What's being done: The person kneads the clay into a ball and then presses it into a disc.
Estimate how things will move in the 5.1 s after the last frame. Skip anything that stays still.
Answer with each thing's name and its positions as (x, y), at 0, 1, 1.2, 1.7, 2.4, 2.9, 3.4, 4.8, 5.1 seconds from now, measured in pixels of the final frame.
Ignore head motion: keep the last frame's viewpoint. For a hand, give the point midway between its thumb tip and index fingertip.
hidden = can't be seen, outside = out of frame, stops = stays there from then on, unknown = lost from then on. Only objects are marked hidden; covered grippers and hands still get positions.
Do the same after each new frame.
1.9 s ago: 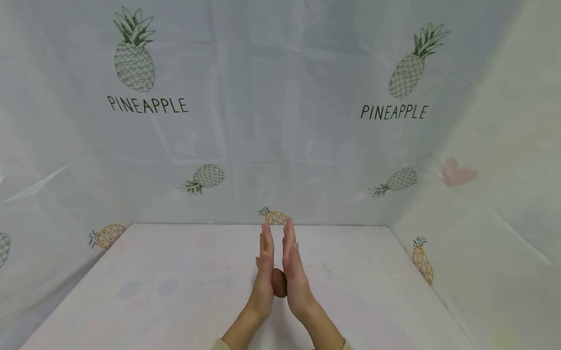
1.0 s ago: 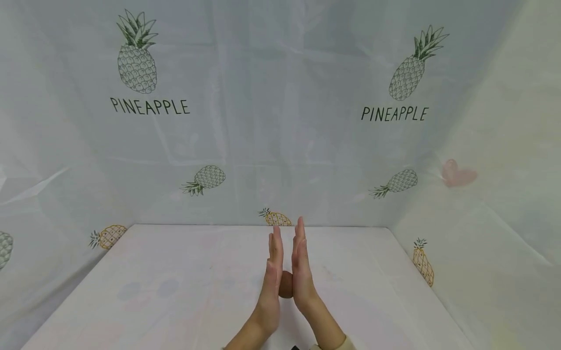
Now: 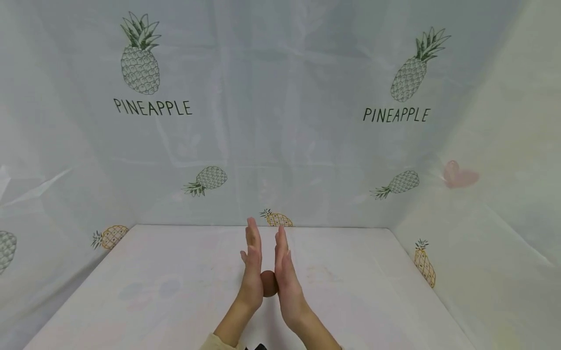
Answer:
brown clay ball: (269, 283) (284, 287) (281, 287) (265, 287) (277, 285) (287, 287) stops
left hand: (249, 235) (270, 246) (263, 243) (239, 232) (261, 237) (275, 246) (276, 250) stops
right hand: (286, 241) (301, 232) (298, 235) (281, 244) (296, 240) (310, 232) stops

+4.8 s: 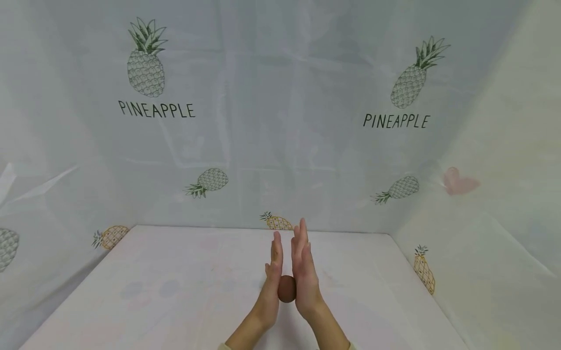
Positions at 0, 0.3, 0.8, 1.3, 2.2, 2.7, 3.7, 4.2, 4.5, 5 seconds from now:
brown clay ball: (287, 289) (288, 290) (273, 288) (274, 287) (273, 288) (266, 287) (272, 289) (265, 288) (271, 288) (279, 288)
left hand: (276, 251) (277, 253) (259, 241) (258, 241) (261, 241) (250, 236) (256, 239) (245, 234) (256, 240) (269, 245)
right hand: (308, 233) (307, 233) (287, 240) (293, 238) (289, 240) (285, 241) (287, 240) (280, 245) (287, 241) (297, 235)

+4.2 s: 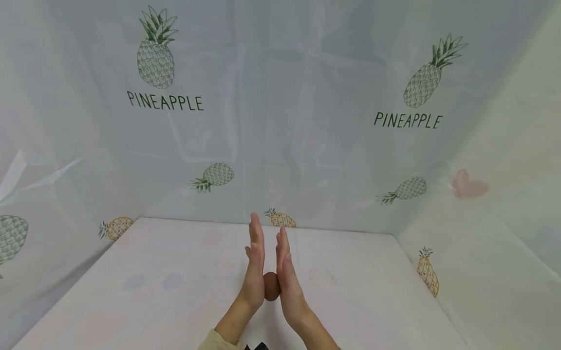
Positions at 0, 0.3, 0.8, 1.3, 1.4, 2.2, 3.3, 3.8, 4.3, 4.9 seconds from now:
brown clay ball: (272, 286) (278, 286) (286, 286) (275, 285) (271, 286) (287, 286) (275, 283) (286, 285) (287, 286) (273, 283)
left hand: (253, 231) (264, 237) (277, 242) (259, 233) (254, 230) (276, 241) (256, 232) (271, 239) (271, 242) (251, 231)
right hand: (288, 243) (295, 239) (305, 234) (290, 241) (287, 242) (308, 234) (296, 238) (311, 233) (308, 234) (298, 239)

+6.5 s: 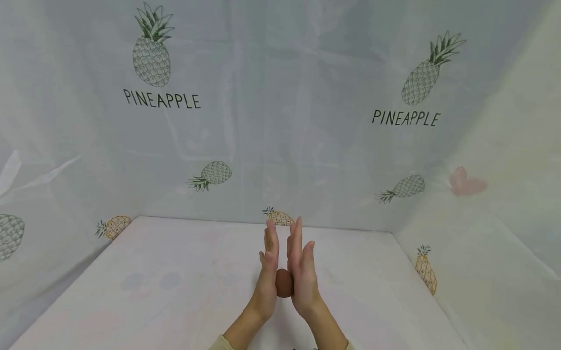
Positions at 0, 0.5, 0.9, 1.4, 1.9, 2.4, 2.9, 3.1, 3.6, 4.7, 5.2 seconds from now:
brown clay ball: (284, 283) (275, 283) (275, 282) (285, 285) (271, 281) (287, 284) (274, 284) (273, 282) (285, 283) (285, 284) (273, 283)
left hand: (269, 239) (258, 232) (255, 232) (270, 240) (250, 230) (271, 242) (254, 233) (251, 232) (268, 240) (268, 240) (254, 232)
right hand: (307, 232) (294, 236) (298, 234) (305, 232) (292, 238) (310, 231) (292, 238) (294, 238) (308, 232) (306, 232) (293, 236)

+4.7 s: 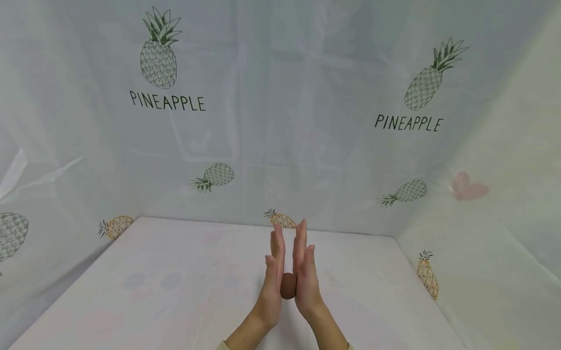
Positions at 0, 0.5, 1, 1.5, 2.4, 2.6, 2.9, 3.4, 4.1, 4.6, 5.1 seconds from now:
brown clay ball: (288, 286) (277, 284) (289, 285) (277, 285) (289, 285) (280, 284) (277, 283) (291, 286) (280, 285) stops
left hand: (272, 242) (258, 233) (275, 244) (260, 234) (275, 242) (265, 237) (260, 234) (278, 245) (263, 239) stops
right hand: (309, 235) (297, 238) (310, 234) (295, 238) (307, 233) (298, 236) (297, 238) (312, 232) (298, 236) stops

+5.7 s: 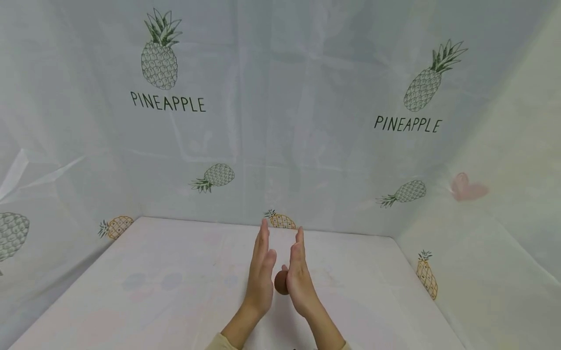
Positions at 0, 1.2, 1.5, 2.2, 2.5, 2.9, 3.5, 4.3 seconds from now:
left hand: (269, 237) (276, 267) (273, 273) (269, 278) stops
right hand: (301, 239) (312, 251) (308, 261) (306, 275) (306, 276) (305, 280) (302, 279) (301, 281)

